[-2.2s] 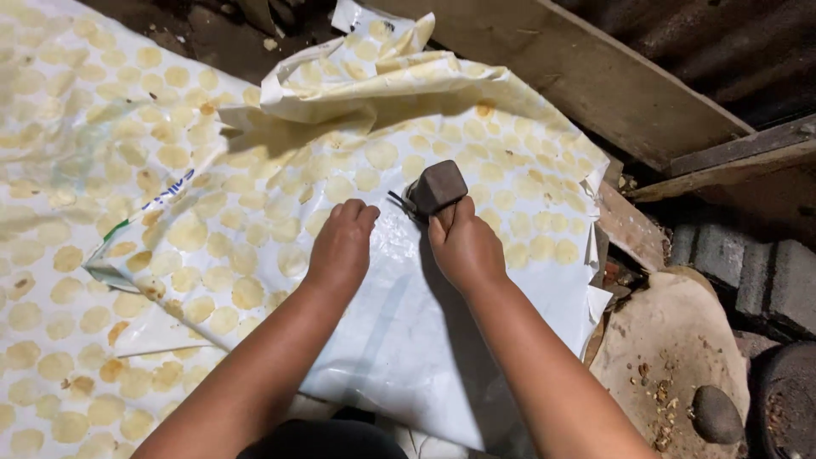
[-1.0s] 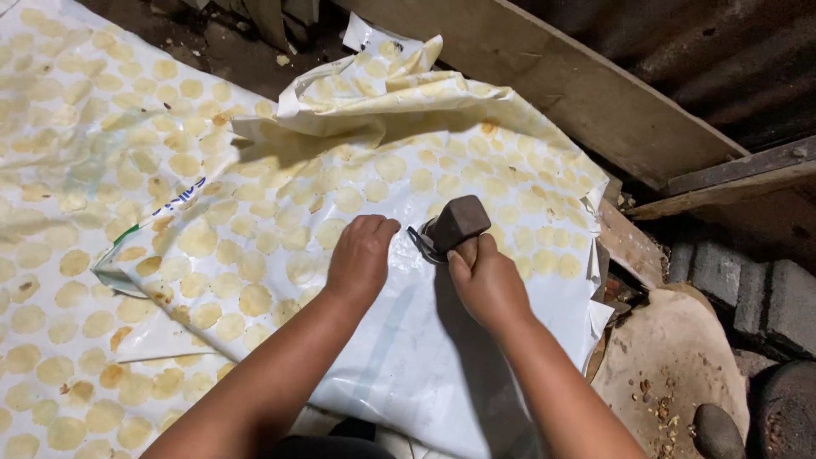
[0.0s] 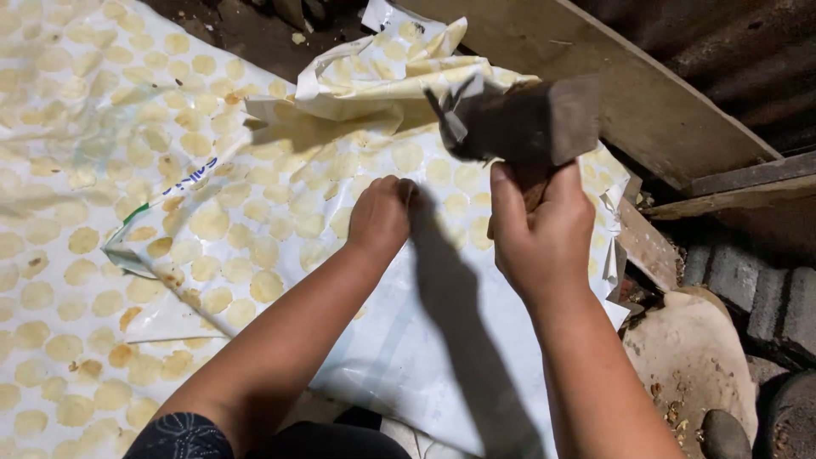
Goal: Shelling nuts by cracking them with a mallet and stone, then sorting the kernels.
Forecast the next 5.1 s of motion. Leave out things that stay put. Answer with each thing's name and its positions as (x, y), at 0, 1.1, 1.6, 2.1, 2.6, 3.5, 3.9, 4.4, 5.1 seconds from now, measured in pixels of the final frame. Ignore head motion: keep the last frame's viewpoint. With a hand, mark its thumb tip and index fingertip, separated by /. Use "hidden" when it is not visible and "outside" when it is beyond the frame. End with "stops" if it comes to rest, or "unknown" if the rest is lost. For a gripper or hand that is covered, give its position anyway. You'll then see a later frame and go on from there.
square-headed mallet with wooden handle: (529, 130) (423, 194) (460, 154) (406, 189) (463, 163) (411, 200) (408, 177) (455, 309) (477, 352)
white plastic sheet with flattened yellow chips: (389, 236) (389, 236) (389, 236) (389, 236) (389, 236) (389, 236) (389, 236) (389, 236) (429, 227)
left hand: (401, 201)/(405, 198) (344, 210)/(349, 196) (375, 218)/(374, 215) (361, 244)/(360, 226) (376, 219)/(374, 186) (351, 217)/(352, 185) (349, 235)/(337, 194) (350, 240)/(345, 197) (410, 79)/(425, 91)
right hand: (490, 176)/(509, 180) (427, 218)/(451, 210) (443, 199)/(470, 206) (403, 229)/(430, 226) (427, 215)/(458, 209) (414, 239)/(440, 220) (404, 223)/(432, 222) (453, 338)/(474, 321) (475, 386)/(485, 369)

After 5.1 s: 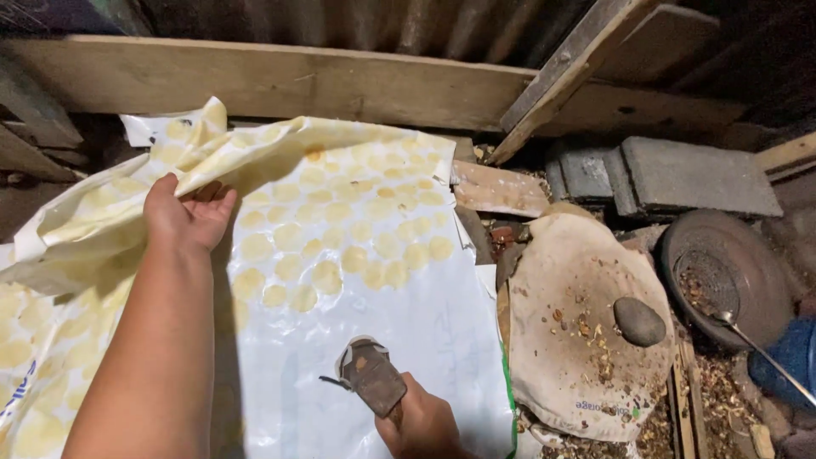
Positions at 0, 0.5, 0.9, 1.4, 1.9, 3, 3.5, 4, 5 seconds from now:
square-headed mallet with wooden handle: (377, 382) (379, 391) (374, 397) (375, 380) (382, 349) (382, 349) (382, 349) hidden hidden
white plastic sheet with flattened yellow chips: (293, 287) (279, 299) (270, 285) (279, 267) (271, 298) (291, 363) (574, 317) stops
long-handled wire strainer: (717, 303) (717, 303) (717, 303) (717, 303) (717, 303) (717, 303) (717, 303) (709, 315) (698, 286)
left hand: (173, 179)/(206, 177) (177, 188)/(202, 181) (105, 144)/(145, 136) (141, 95)/(184, 108) outside/(256, 433) unknown
right hand: (387, 417)/(390, 395) (384, 422)/(385, 398) (382, 417)/(386, 400) (388, 415)/(383, 392) (417, 340)/(395, 354) outside/(504, 453) outside (782, 419)/(754, 410) outside

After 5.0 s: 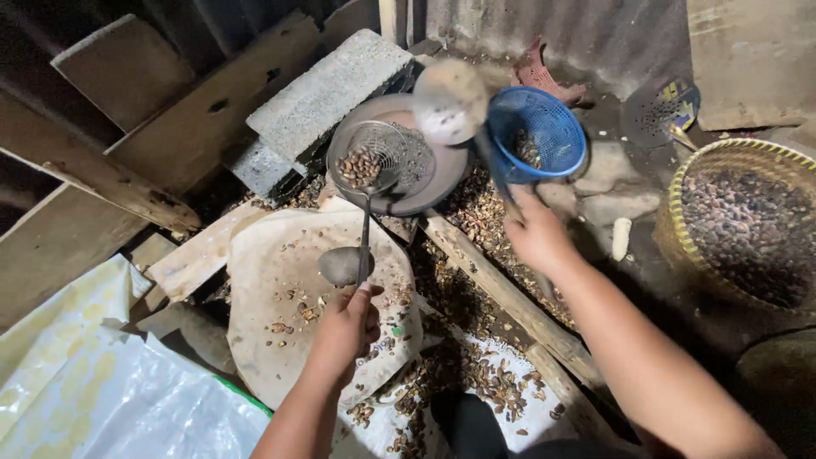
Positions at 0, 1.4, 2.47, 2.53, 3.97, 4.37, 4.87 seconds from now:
long-handled wire strainer: (367, 179) (387, 185) (385, 191) (385, 191) (379, 184) (362, 140) (362, 132)
perforated metal skimmer: (456, 112) (404, 135) (790, 251) (782, 255) (545, 139) (426, 128) (408, 126)
left hand: (362, 287)/(382, 293) (361, 263)/(370, 281) (306, 372)/(284, 344) (305, 371)/(284, 344) (339, 273)/(352, 290) (305, 247)/(335, 251) (297, 230)/(325, 237)
right hand: (511, 225)/(510, 180) (465, 230)/(466, 195) (793, 332)/(780, 345) (804, 331)/(799, 345) (637, 226)/(620, 213) (490, 201)/(488, 176) (459, 210)/(457, 187)

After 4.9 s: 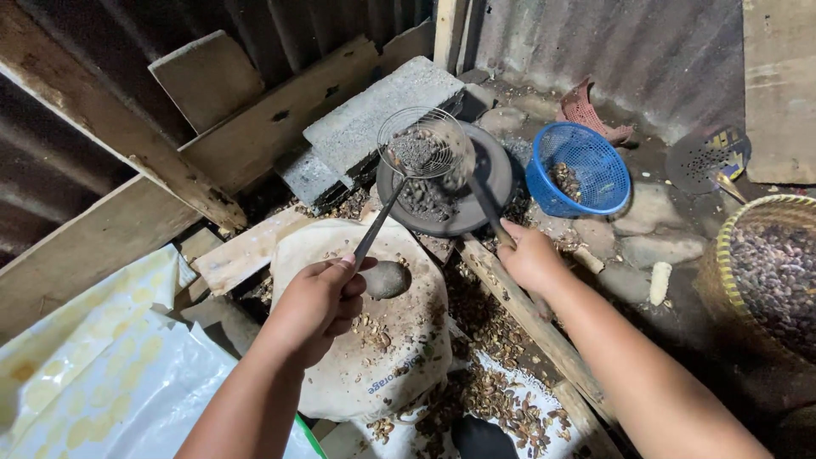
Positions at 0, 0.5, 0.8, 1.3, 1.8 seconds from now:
long-handled wire strainer: (412, 163) (412, 166) (414, 193) (423, 207) (423, 203)
perforated metal skimmer: (454, 161) (460, 164) (528, 122) (597, 150) (612, 150)
left hand: (350, 256)/(373, 265) (352, 259)/(375, 269) (369, 268)/(388, 277) (379, 299)/(391, 303) (383, 309)/(395, 316)
right hand: (498, 248)/(497, 225) (504, 265)/(503, 231) (539, 250)/(547, 223) (567, 218)/(561, 219) (579, 217)/(577, 222)

